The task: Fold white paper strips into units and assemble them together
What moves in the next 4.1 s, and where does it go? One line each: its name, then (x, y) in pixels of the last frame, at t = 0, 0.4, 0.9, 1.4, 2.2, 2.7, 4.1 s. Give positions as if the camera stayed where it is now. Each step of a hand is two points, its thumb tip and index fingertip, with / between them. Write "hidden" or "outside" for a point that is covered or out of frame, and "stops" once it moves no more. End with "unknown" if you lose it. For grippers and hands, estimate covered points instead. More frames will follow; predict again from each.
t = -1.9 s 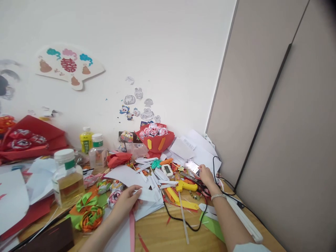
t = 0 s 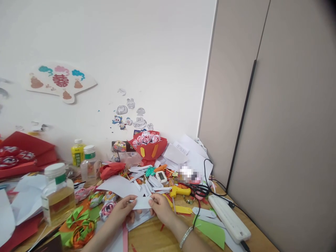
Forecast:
left hand: (141, 199)/(140, 201) (139, 200)/(138, 200) (140, 201)/(140, 202) (139, 199)/(141, 198) (143, 203)/(141, 205) (145, 203)/(142, 211) (146, 204)/(142, 211)
right hand: (149, 199)/(149, 205) (148, 199)/(149, 205) (148, 199)/(149, 204) (150, 197)/(146, 195) (149, 200)/(144, 205) (148, 205)/(147, 213) (147, 208)/(145, 215)

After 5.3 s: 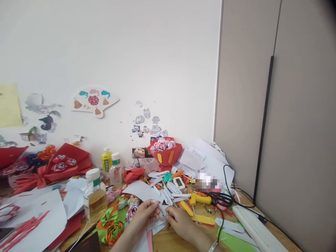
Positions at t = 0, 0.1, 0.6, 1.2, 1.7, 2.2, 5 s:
white paper strip: (163, 211) (162, 213) (160, 212) (163, 221) (164, 225) (160, 214) hidden
left hand: (160, 202)/(159, 207) (160, 202)/(158, 208) (157, 199)/(154, 208) (164, 207)/(159, 222) (162, 204)/(158, 228) (156, 199)/(155, 220) (163, 216)/(162, 225)
right hand: (168, 217)/(166, 220) (167, 217)/(165, 220) (165, 217)/(164, 220) (164, 222)/(168, 229) (162, 223)/(169, 231) (163, 220)/(169, 232) unknown

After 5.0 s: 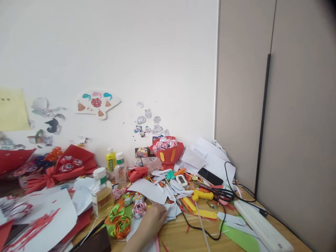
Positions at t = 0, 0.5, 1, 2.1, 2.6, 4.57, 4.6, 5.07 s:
white paper strip: hidden hidden (160, 201) (169, 207) (168, 204) (164, 211) stops

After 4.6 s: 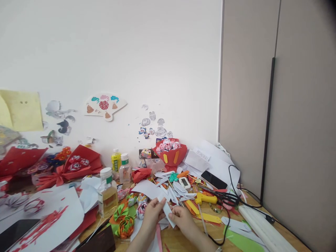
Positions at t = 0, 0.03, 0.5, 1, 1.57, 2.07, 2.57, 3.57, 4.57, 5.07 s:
white paper strip: (168, 212) (168, 212) (168, 212) (170, 214) (171, 210) (170, 209) (169, 209) (165, 209) (169, 211) (167, 204)

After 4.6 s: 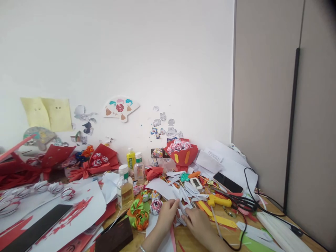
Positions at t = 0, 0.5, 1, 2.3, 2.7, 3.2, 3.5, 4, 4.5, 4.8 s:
white paper strip: (181, 209) (180, 202) (184, 207) (185, 210) (185, 210) (185, 211) stops
left hand: (179, 198)/(179, 210) (180, 206)/(181, 209) (183, 211)/(184, 215) (183, 200)/(182, 205) (185, 202)/(182, 211) (185, 201)/(184, 210) (185, 202)/(183, 212) (186, 203)/(184, 210) (186, 205)/(185, 213) (186, 208)/(185, 215)
right hand: (184, 214)/(186, 219) (183, 216)/(186, 219) (190, 208)/(188, 210) (189, 205)/(188, 208) (190, 204)/(189, 208) (189, 206)/(184, 204) (188, 204)/(187, 209) stops

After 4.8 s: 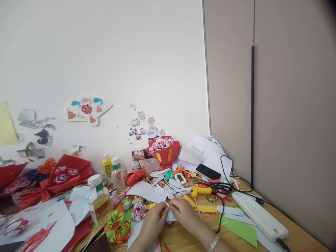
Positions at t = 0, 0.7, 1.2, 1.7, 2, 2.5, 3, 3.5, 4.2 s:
white paper strip: (170, 212) (170, 207) (168, 194) (168, 194) (168, 194) (168, 194) (165, 198) (163, 200) (166, 200)
left hand: (169, 207)/(169, 215) (165, 204)/(163, 212) (165, 199)/(162, 208) (166, 201)/(165, 209) (166, 200)/(163, 210) (167, 200)/(165, 210) (166, 202)/(164, 208) (166, 212)/(170, 203) (167, 214)/(166, 199)
right hand: (172, 205)/(169, 210) (175, 199)/(173, 202) (169, 209)/(164, 205) (169, 213)/(167, 206) (168, 214)/(167, 206) (171, 203)/(169, 204) (174, 209)/(168, 207) (174, 212)/(168, 212) (175, 215)/(166, 215)

